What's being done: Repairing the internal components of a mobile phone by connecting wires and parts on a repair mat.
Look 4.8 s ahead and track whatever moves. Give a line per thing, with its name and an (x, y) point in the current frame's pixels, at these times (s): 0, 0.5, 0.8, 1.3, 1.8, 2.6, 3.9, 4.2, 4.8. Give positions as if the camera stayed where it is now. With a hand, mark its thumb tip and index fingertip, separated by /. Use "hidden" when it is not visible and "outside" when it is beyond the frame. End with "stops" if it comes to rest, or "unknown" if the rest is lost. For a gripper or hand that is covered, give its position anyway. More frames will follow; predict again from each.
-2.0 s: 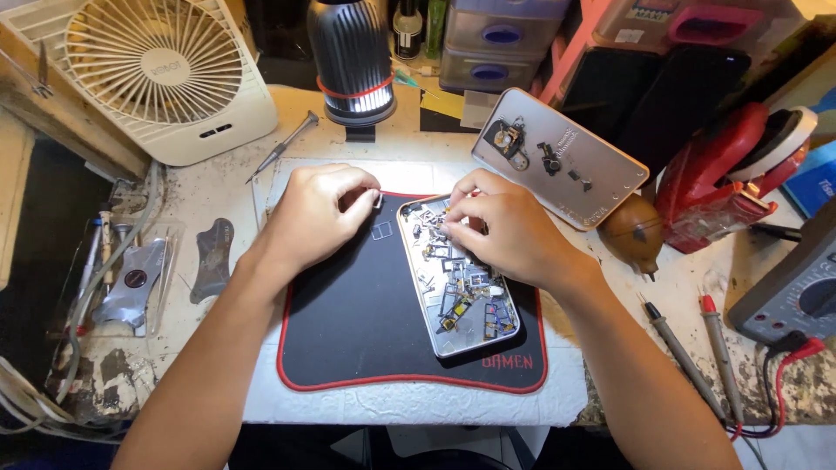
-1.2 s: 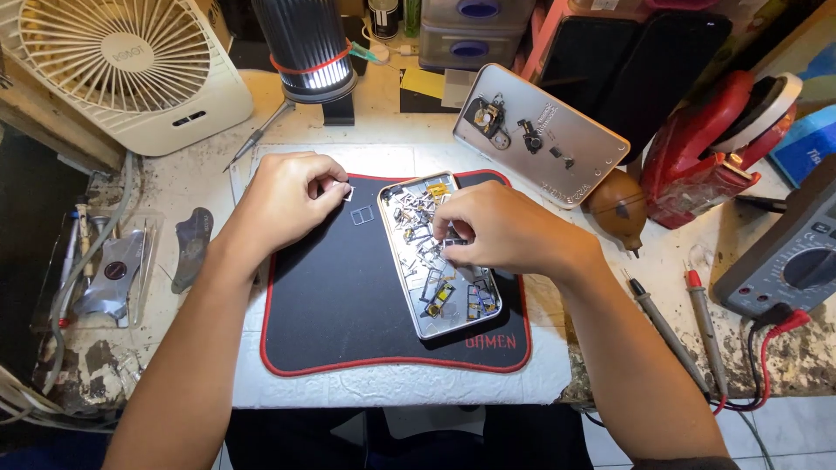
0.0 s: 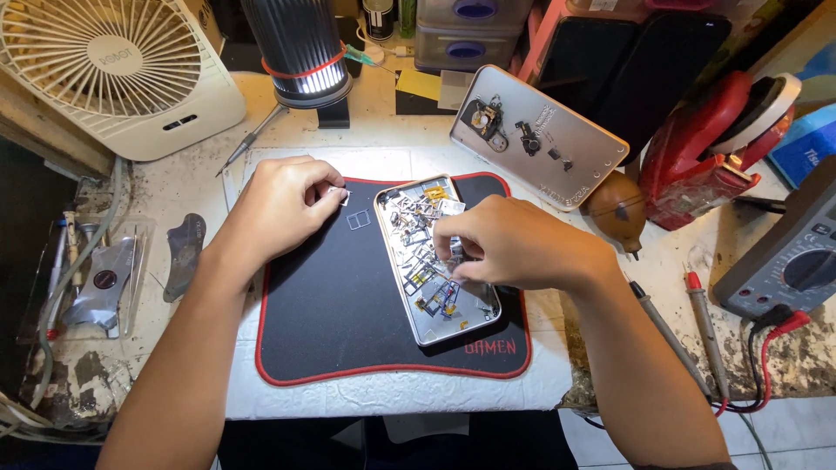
white SIM card tray: (345, 197) (340, 200) (339, 199) (337, 200) (341, 198) (345, 199) (337, 201) (322, 222) (278, 408)
left hand: (336, 193)/(342, 188) (335, 193)/(342, 188) (336, 194)/(342, 189) (336, 195)/(342, 189) (336, 195)/(342, 189) (336, 195)/(342, 188) (336, 195)/(341, 189) (321, 211)/(323, 205) (238, 305)/(238, 305)
right hand: (459, 275)/(450, 262) (462, 287)/(456, 284) (488, 304)/(481, 302) (481, 249)/(478, 227) (449, 256)/(465, 236) (468, 233)/(467, 239) (481, 293)/(480, 270) (452, 292)/(456, 286) (359, 328)/(370, 316)

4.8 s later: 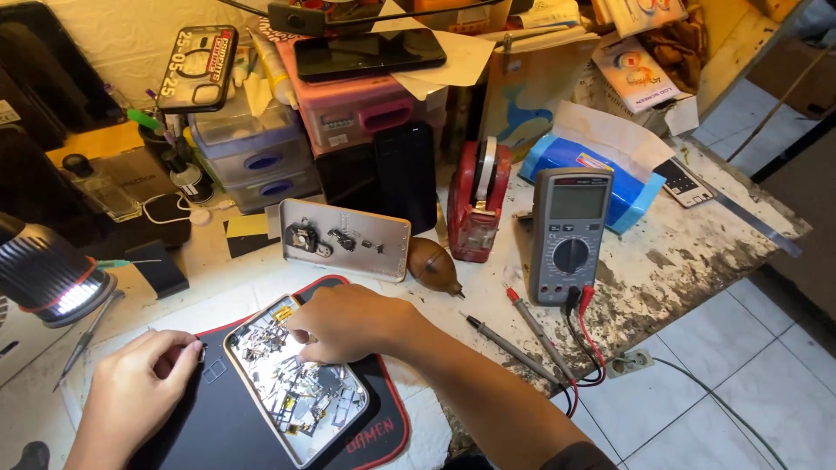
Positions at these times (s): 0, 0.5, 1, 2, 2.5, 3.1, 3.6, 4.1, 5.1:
white SIM card tray: (202, 352) (191, 357) (297, 258) stops
left hand: (193, 351)/(193, 351) (182, 341)/(184, 348) (197, 312)/(198, 339) (300, 237)/(286, 262) (313, 219)/(307, 235) (289, 219)/(292, 258) (380, 226)/(374, 258) (311, 206)/(312, 238) (287, 216)/(288, 252)
right hand: (303, 360)/(314, 350) (282, 343)/(302, 342) (290, 337)/(310, 336) (360, 292)/(371, 298) (360, 285)/(360, 283) (356, 285)/(357, 286) (432, 298)/(428, 296) (380, 261)/(386, 268) (369, 281)/(367, 280)

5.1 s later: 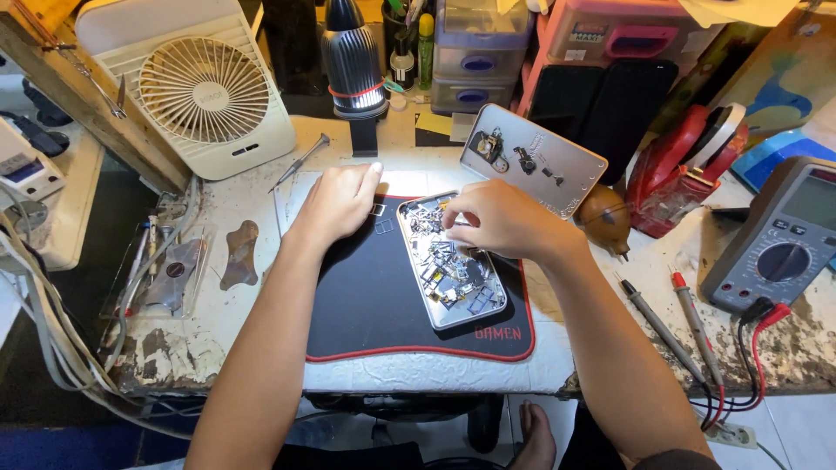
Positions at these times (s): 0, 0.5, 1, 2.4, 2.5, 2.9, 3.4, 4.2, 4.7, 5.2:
left hand: (374, 166)/(371, 203) (376, 168)/(374, 201) (376, 167)/(377, 201) (375, 170)/(377, 203) (376, 170)/(377, 202) (377, 170)/(378, 202) (374, 170)/(376, 201) (371, 181)/(367, 199) stops
right hand: (449, 229)/(446, 230) (464, 217)/(460, 220) (468, 223)/(461, 231) (464, 220)/(459, 218) (469, 222)/(467, 225) (469, 223)/(469, 234) (451, 229)/(441, 218) (431, 230)/(429, 215) (456, 205)/(452, 207) (448, 220)/(444, 213)

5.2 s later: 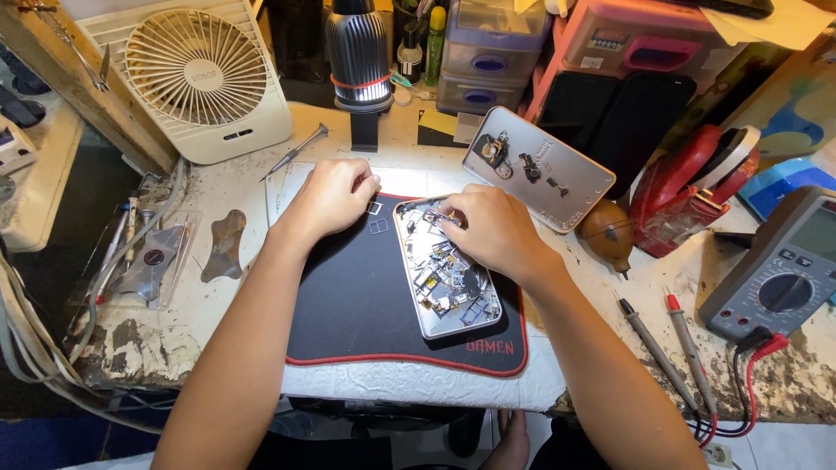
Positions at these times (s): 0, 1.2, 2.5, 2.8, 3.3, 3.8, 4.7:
black SIM card tray: hidden hidden hidden hidden (432, 207) (434, 199) (426, 191)
left hand: (371, 182)/(368, 195) (370, 180)/(369, 194) (372, 181)/(370, 196) (370, 182)/(368, 197) (370, 181)/(369, 196) (423, 198)/(427, 194) (419, 187)/(428, 190)
right hand: (446, 224)/(443, 216) (445, 227)/(440, 214) (443, 211)/(436, 209) (436, 216)/(429, 212) (434, 209)/(432, 206) (439, 188)/(435, 186) (434, 193)/(428, 182)

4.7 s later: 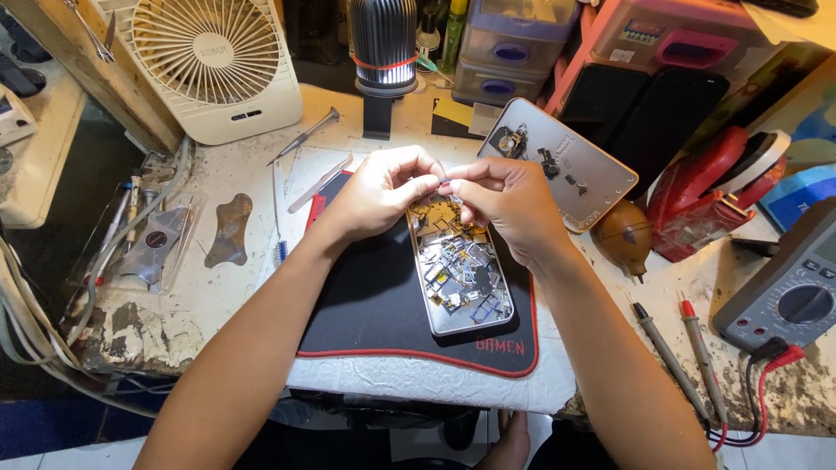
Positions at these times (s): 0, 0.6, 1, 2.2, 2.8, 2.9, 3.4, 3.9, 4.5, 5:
blue-grey dual SIM tray: hidden hidden hidden hidden hidden hidden hidden (393, 217) (433, 195) (438, 193)
left hand: (436, 179)/(445, 182) (441, 183)/(449, 180) (440, 184)/(445, 174) (448, 194)/(448, 188) (461, 206)/(451, 198) (463, 207)/(450, 199) (435, 194)/(423, 193) (388, 223)/(382, 214) (429, 200)/(430, 194) (435, 202)/(434, 198)

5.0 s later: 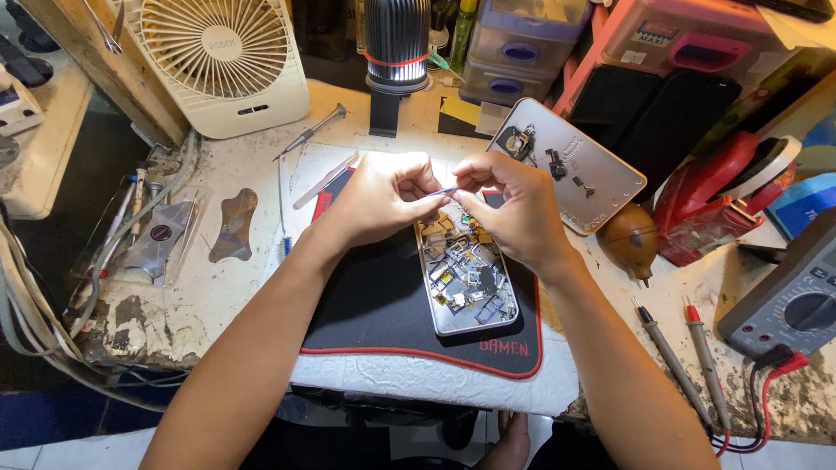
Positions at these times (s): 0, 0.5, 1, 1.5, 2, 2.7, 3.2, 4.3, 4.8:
blue-grey dual SIM tray: (444, 193) (443, 192) (449, 180) (458, 176) (456, 184) (456, 184) (458, 187) (460, 183) (455, 177)
black SIM card tray: (452, 192) (451, 191) (459, 178) (462, 174) (457, 181) (458, 184) (461, 187) (462, 183) (466, 178)
left hand: (440, 202)/(440, 198) (442, 202)/(442, 196) (439, 188)/(453, 177) (444, 186)/(454, 181) (451, 200)/(457, 189) (452, 183)/(459, 198) (455, 188)/(458, 200) (456, 186)/(459, 197) (450, 185)/(461, 164)
right hand: (455, 196)/(454, 174) (456, 194)/(454, 171) (465, 183)/(463, 153) (468, 174)/(466, 151) (464, 177)/(465, 154) (466, 185)/(463, 171) (469, 177)/(456, 176) (467, 168)/(464, 170) (474, 171)/(469, 176)

